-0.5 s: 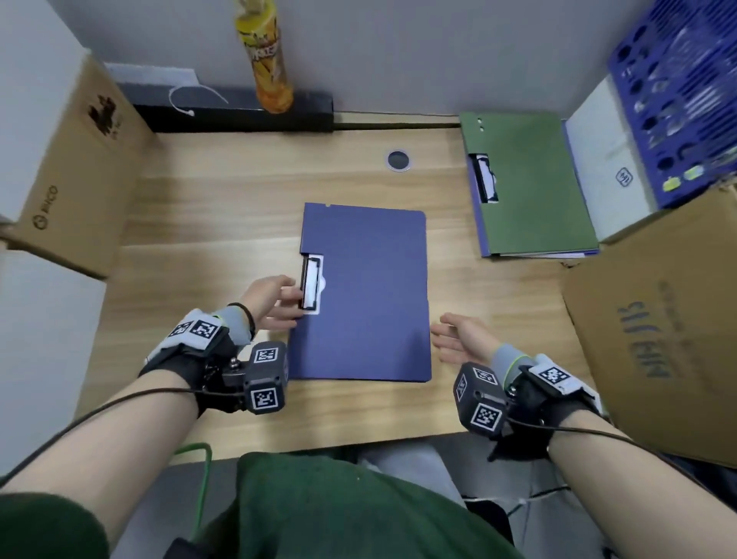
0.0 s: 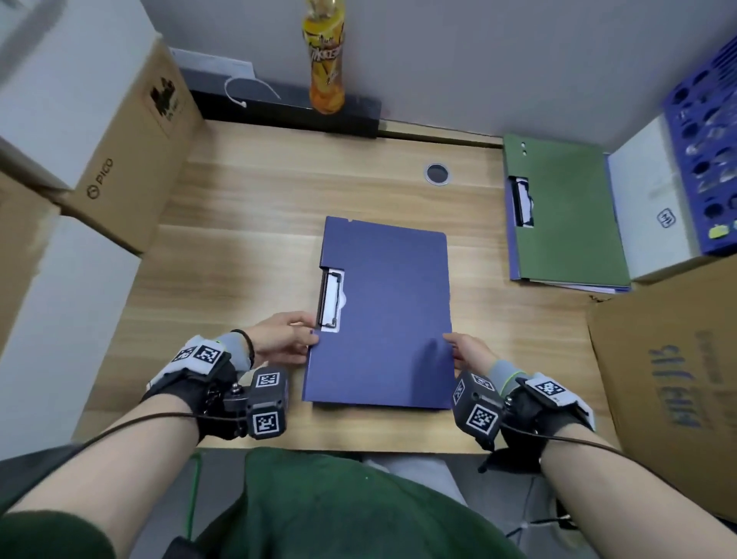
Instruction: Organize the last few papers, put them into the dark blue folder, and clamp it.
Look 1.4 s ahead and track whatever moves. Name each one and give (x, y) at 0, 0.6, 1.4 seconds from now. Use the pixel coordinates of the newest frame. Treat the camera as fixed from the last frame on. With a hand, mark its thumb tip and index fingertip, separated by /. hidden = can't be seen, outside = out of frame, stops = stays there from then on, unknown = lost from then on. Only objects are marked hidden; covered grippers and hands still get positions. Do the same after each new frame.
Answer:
dark blue clip folder: (382, 311) (475, 207) (568, 207)
left hand: (316, 341)/(319, 332) (406, 230)/(414, 216) (512, 227)/(505, 209)
right hand: (443, 337)/(439, 346) (517, 284)/(510, 291) (546, 279)/(532, 284)

